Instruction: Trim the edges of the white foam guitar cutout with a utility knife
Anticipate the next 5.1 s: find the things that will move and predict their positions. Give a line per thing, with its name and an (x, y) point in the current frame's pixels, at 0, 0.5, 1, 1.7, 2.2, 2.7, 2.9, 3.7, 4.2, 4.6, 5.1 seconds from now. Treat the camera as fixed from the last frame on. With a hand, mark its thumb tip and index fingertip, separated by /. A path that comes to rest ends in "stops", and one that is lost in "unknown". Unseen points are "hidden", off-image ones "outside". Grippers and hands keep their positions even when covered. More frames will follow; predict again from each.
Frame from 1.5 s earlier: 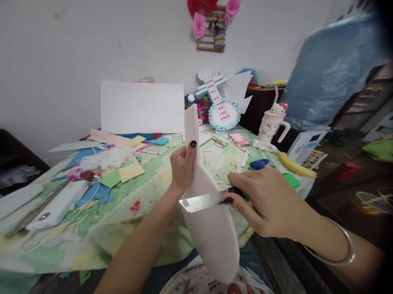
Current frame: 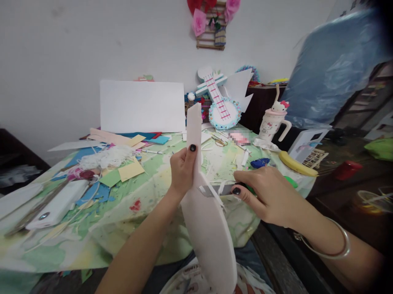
white foam guitar cutout: (208, 222) (210, 224) (210, 225) (212, 227) (213, 228) (210, 229) (212, 230) (213, 228) (209, 225) (164, 206) (161, 165)
green-handled utility knife: (238, 189) (236, 187) (234, 196) (234, 194) (225, 195) (230, 193) (226, 195) (234, 189) (236, 187) (240, 161) (205, 160)
left hand: (192, 145)/(188, 166) (197, 145)/(190, 167) (192, 144)/(188, 167) (194, 147)/(190, 169) (196, 148)/(191, 168) (195, 148)/(191, 169) (199, 149)/(193, 170) (200, 150)/(193, 172) (194, 148)/(191, 172) (159, 130)/(177, 153) (137, 119)/(161, 128)
right hand: (230, 188)/(248, 195) (226, 186)/(243, 193) (227, 197)/(244, 202) (226, 194)/(244, 198) (218, 196)/(239, 199) (221, 194)/(242, 198) (218, 196)/(239, 199) (222, 189)/(240, 196) (227, 185)/(244, 192) (232, 149)/(238, 166) (188, 150)/(192, 150)

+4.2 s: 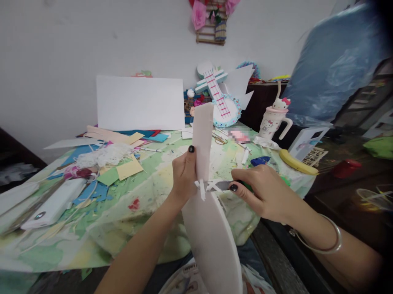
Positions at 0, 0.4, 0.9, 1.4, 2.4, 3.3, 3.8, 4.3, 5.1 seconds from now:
white foam guitar cutout: (210, 225) (163, 206) (160, 163) (179, 137) (181, 135) (178, 137) (178, 135) (176, 141) (175, 144)
green-handled utility knife: (236, 185) (241, 158) (203, 154) (213, 138) (216, 138) (203, 155) stops
small gold-handled scissors: (219, 139) (219, 139) (219, 139) hidden hidden (217, 138) (217, 145) (210, 130) (201, 134)
left hand: (194, 146)/(190, 171) (157, 127)/(176, 151) (135, 116)/(160, 125) (168, 122)/(164, 114) (168, 138)/(166, 134) (161, 136)/(160, 133) (164, 140)/(161, 136) (163, 141)/(160, 137) (161, 142)/(159, 137)
right hand: (228, 184)/(246, 192) (234, 147)/(239, 165) (187, 148)/(192, 148) (202, 136)/(206, 137) (209, 133)/(212, 132) (216, 141)/(218, 138) (215, 144)/(218, 142) (206, 131)/(206, 126) (198, 143)/(198, 133)

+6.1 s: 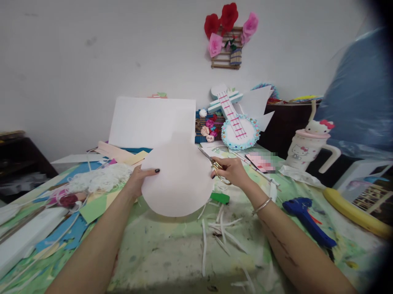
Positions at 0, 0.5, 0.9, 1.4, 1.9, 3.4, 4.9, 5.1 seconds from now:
right hand: (210, 172)/(209, 163) (213, 170)/(210, 163) (211, 173)/(211, 158) (213, 170)/(211, 157) (217, 168)/(210, 158) (211, 171)/(210, 167) stops

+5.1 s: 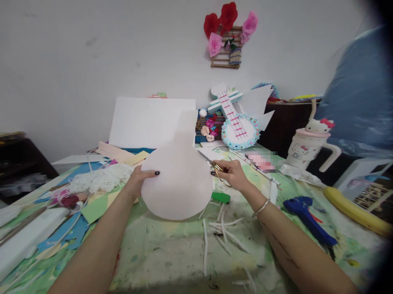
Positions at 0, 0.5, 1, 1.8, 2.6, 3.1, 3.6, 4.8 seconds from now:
white foam guitar cutout: (177, 175) (181, 177) (181, 176) (181, 177) (176, 167) stops
small gold-handled scissors: (212, 163) (216, 162) (217, 162) (220, 160) (213, 164) stops
right hand: (213, 172)/(211, 170) (216, 171)/(215, 170) (216, 171)/(215, 171) (219, 166)/(217, 165) (207, 172)/(212, 171) (207, 171)/(215, 172) (207, 170)/(217, 174) (206, 171)/(213, 175)

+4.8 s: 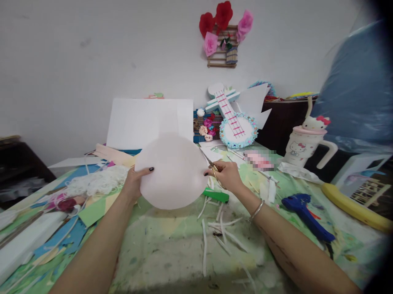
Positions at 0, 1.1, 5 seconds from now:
white foam guitar cutout: (172, 166) (168, 162) (182, 151)

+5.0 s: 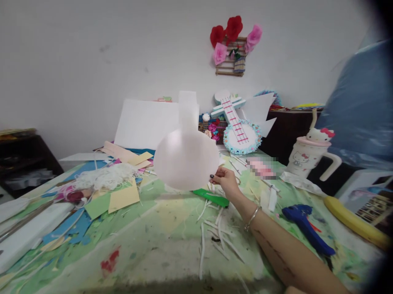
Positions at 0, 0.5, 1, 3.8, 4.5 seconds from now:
white foam guitar cutout: (187, 154) (187, 153) hidden (190, 154) (166, 158)
green-handled utility knife: (206, 195) (206, 195) (206, 195) (206, 195) (197, 192)

